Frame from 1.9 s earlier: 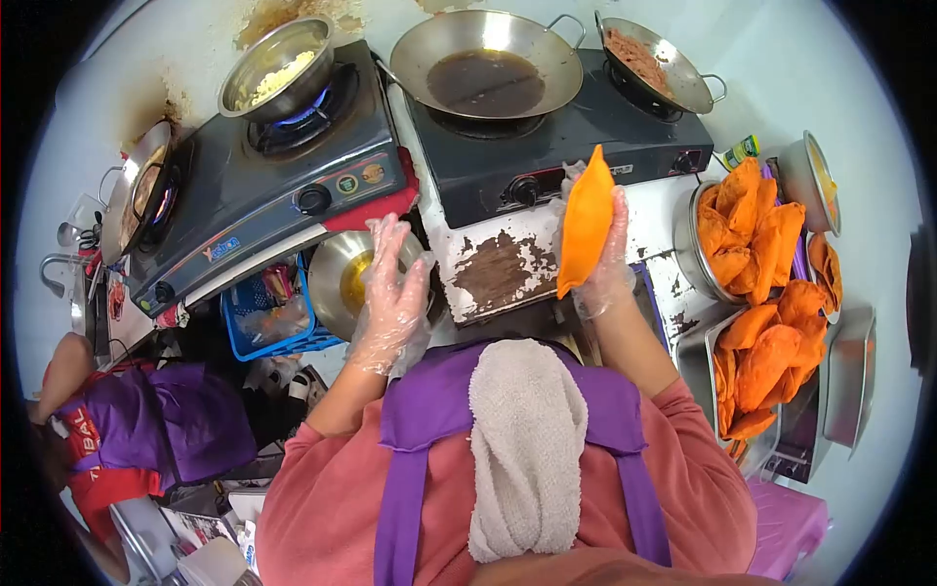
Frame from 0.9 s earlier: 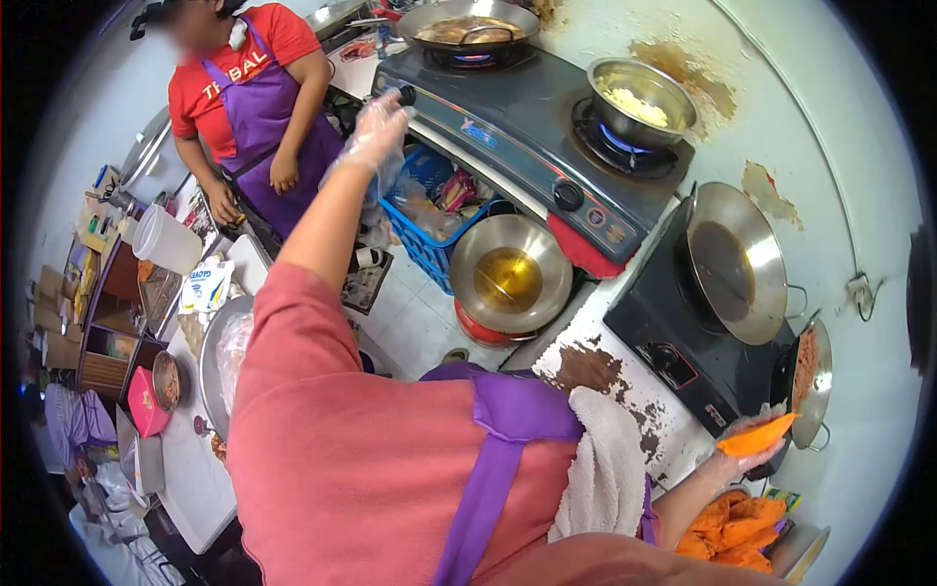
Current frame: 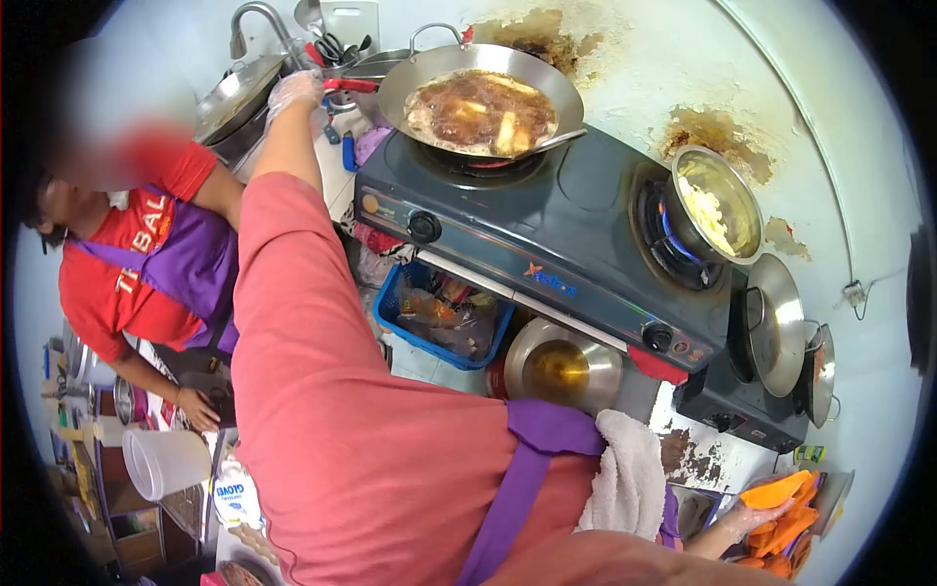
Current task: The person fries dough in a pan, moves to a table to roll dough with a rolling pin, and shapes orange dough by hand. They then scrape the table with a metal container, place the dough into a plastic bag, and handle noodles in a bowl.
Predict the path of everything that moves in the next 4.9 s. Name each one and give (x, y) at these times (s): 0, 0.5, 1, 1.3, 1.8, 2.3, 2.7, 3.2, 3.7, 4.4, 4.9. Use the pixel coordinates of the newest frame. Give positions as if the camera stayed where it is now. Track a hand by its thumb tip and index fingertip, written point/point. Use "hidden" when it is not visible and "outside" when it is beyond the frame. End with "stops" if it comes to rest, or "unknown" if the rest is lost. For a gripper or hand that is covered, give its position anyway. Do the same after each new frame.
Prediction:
round mesh skimmer with red handle: (373, 66) (379, 63) (378, 62) (368, 59) outside (751, 437) (714, 463) (682, 455) (671, 447) (748, 436) (815, 351)
left hand: (313, 80)/(313, 77) (340, 81)/(345, 71) (344, 74)/(349, 66) (328, 50)/(333, 43) outside (708, 480)/(726, 480) (686, 502)/(695, 499) (656, 483)/(668, 459) (609, 490)/(602, 477) (695, 486)/(701, 479) (794, 359)/(788, 343)
right hand: (785, 498)/(790, 479) (784, 504)/(788, 487) (784, 500)/(788, 484) (786, 494)/(788, 478) (796, 485)/(797, 463) (800, 490)/(804, 473) (794, 495)/(795, 481) (795, 488)/(797, 476) (796, 479)/(796, 464) (797, 485)/(798, 473) (797, 492)/(798, 479)

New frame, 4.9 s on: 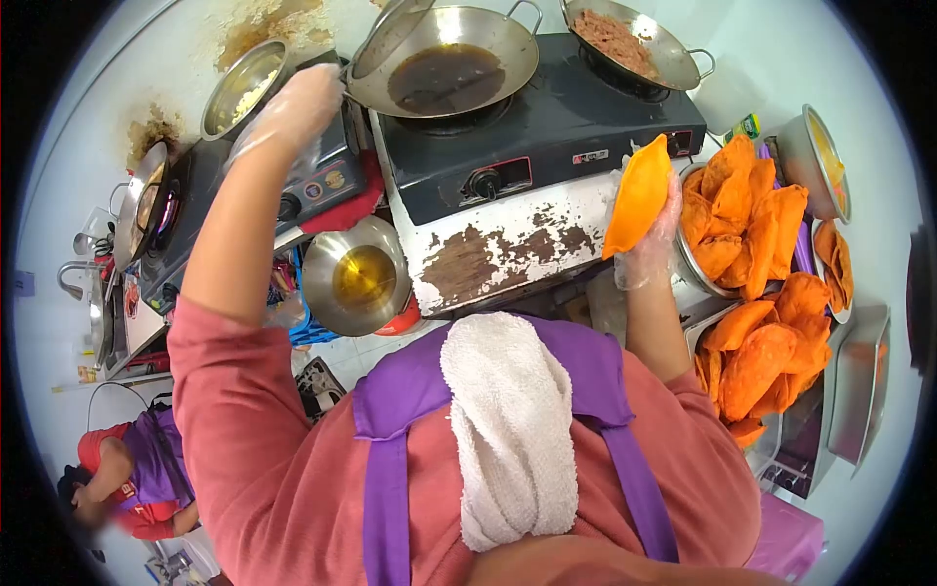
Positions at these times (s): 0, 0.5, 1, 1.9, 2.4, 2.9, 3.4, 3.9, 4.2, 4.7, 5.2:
orange empanada: (638, 196) (649, 211) (651, 218) (649, 221) (642, 215) (653, 235) (647, 232) (642, 226) stops
round mesh skimmer with red handle: (389, 34) (394, 51) (435, 64) (404, 17) (370, 71) (433, 43) (476, 43) (398, 24) (368, 51) (453, 59) (474, 31)
left hand: (337, 83)/(330, 81) (343, 75)/(340, 77) (399, 98)/(397, 109) (390, 58)/(398, 66) (352, 100)/(345, 104) (424, 74)/(421, 79) (465, 76)/(472, 86) (375, 64)/(380, 74) (351, 87)/(355, 95) (434, 91)/(441, 100) (478, 66)/(488, 68)
right hand: (676, 173)/(651, 154) (688, 193)/(665, 173) (690, 200)/(667, 179) (687, 205)/(662, 184) (681, 197)/(654, 175) (695, 219)/(667, 196) (689, 216)/(660, 194) unknown

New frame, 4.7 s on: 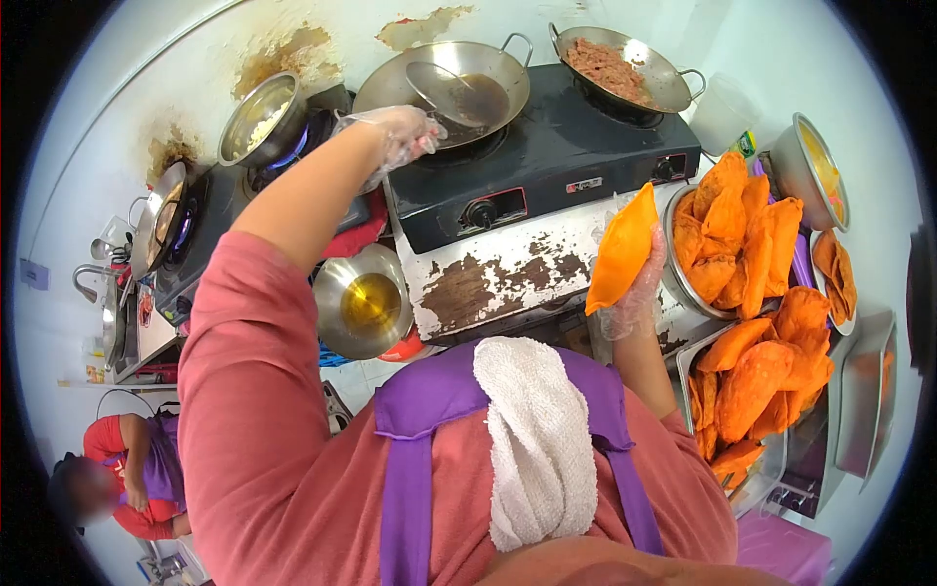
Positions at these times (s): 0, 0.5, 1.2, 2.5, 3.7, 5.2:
orange empanada: (621, 249) (621, 251) (616, 239) (630, 251) (620, 248) (563, 236)
round mesh skimmer with red handle: (445, 95) (464, 68) (434, 127) (446, 52) (452, 96) (388, 142)
left hand: (428, 126)/(435, 135) (468, 102)/(477, 103) (407, 122)/(415, 124) (454, 96)/(457, 103) (428, 141)/(416, 147) (408, 212)/(403, 205)
right hand: (664, 230)/(632, 208) (660, 230)/(631, 211) (656, 216)/(627, 198) (666, 231)/(639, 211) (660, 226)/(629, 207) (584, 202)/(556, 194)

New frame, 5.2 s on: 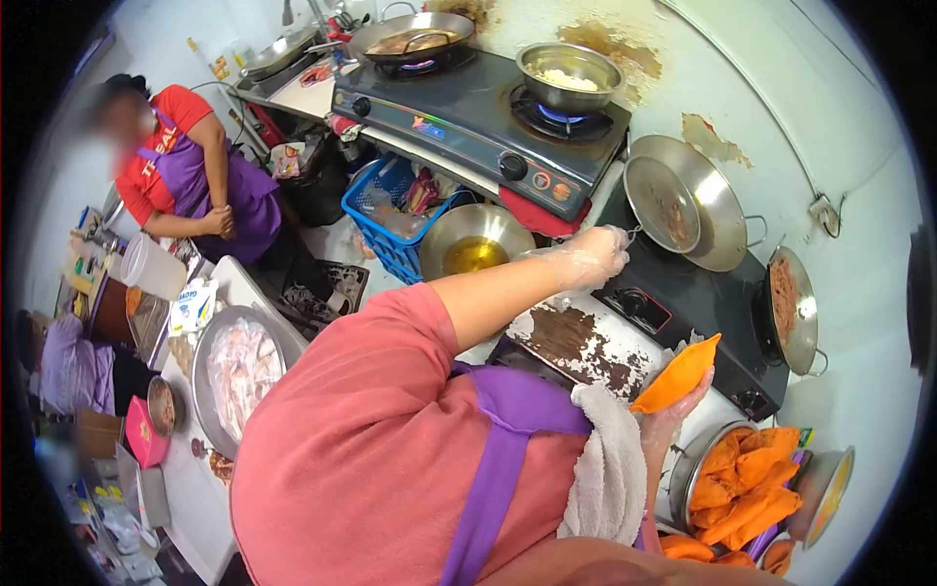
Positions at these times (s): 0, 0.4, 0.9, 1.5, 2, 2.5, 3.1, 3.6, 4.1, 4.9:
orange empanada: (678, 375) (679, 365) (670, 352) (637, 283) (707, 219) (721, 197) (705, 195) (671, 197) (678, 214) (678, 214)
round mesh skimmer with red handle: (662, 205) (635, 71) outside (388, 14) hidden hidden hidden hidden hidden hidden
left hand: (626, 257)/(623, 248) (598, 121)/(597, 126) outside/(347, 11) (346, 30)/(343, 31) (341, 19)/(338, 12) (322, 75)/(323, 62) (314, 97)/(322, 82) (321, 93)/(329, 79) (323, 86)/(335, 74) (518, 287)/(537, 296)
right hand: (711, 369)/(701, 346) (709, 357)/(699, 334) (691, 334)/(686, 311) (652, 239)/(647, 219) (725, 185)/(726, 185) (729, 168)/(739, 171) (691, 189)/(711, 176) (662, 199)/(674, 182) (761, 142)/(759, 141) (609, 406)/(602, 396)

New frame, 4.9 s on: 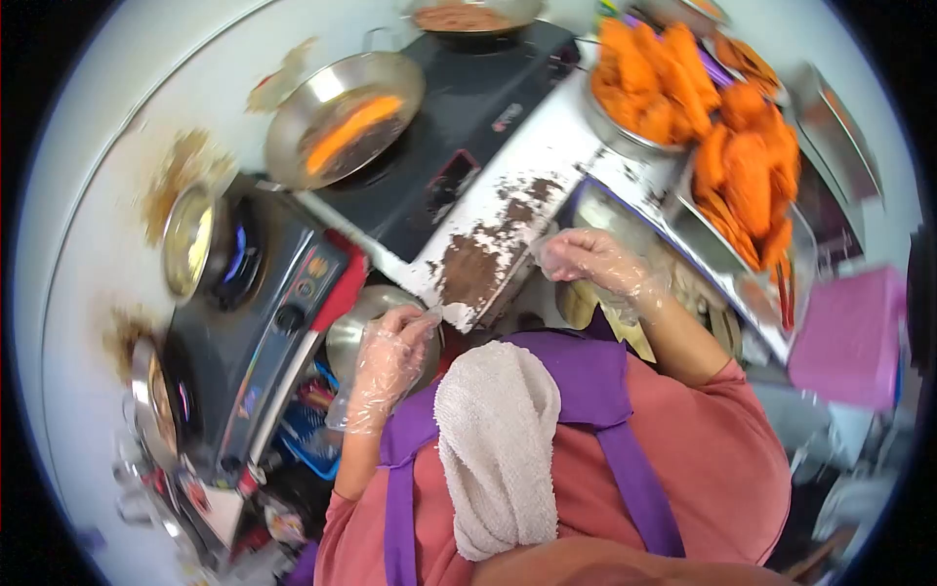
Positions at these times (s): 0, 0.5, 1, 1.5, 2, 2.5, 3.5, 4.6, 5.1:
left hand: (419, 340)/(430, 322) (584, 334)/(592, 301) (727, 361)/(737, 350) (754, 392)/(761, 386) (751, 441)/(757, 440) (744, 512)/(745, 514) (717, 584)/outside outside outside
right hand: (560, 249)/(547, 253) (717, 340)/(709, 325) (782, 417)/(780, 407) (755, 491)/(755, 487) (726, 539)/(726, 537) outside outside outside outside

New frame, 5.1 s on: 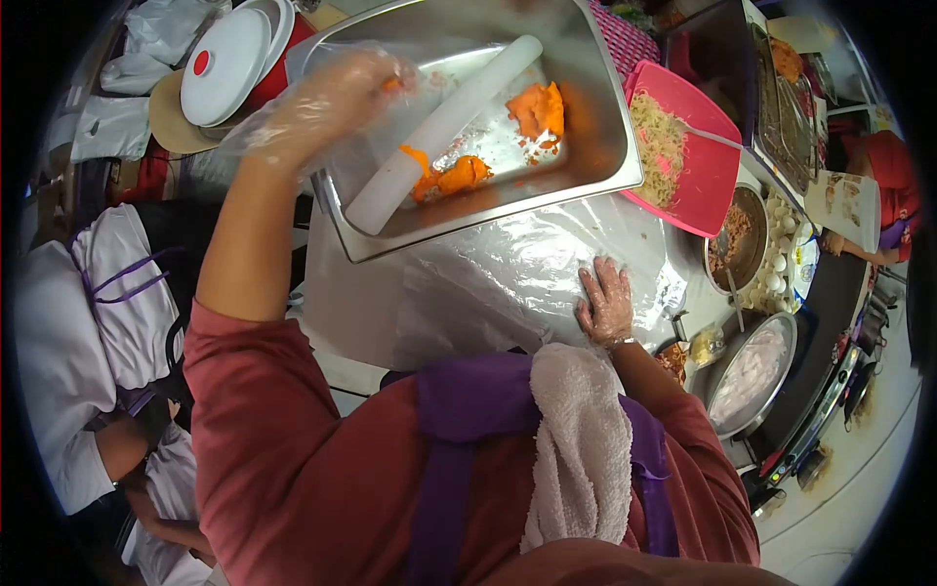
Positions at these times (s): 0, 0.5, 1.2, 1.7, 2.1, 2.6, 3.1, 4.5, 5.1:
small strip of orange dough: (392, 84) hidden hidden (284, 196) (308, 215) (283, 244) (285, 241) (354, 267) hidden
bunch of orange dough scraps: (452, 177) (452, 177) (452, 177) (452, 177) (452, 177) (480, 165) (528, 122) (585, 113) (521, 276)
left hand: (393, 99)/(399, 91) (494, 170)/(493, 156) (512, 158)/(507, 151) (327, 156)/(333, 145) (327, 193)/(327, 179) (301, 218)/(298, 205) (304, 220)/(302, 204) (381, 247)/(385, 232) (533, 258)/(559, 261)
right hand: (585, 303)/(585, 271) (585, 303)/(585, 270) (586, 304)/(587, 272) (603, 273)/(596, 243) (428, 170)/(390, 152) (483, 160)/(458, 158) (534, 120)/(521, 111) (613, 128)/(541, 108) (536, 324)/(519, 263)

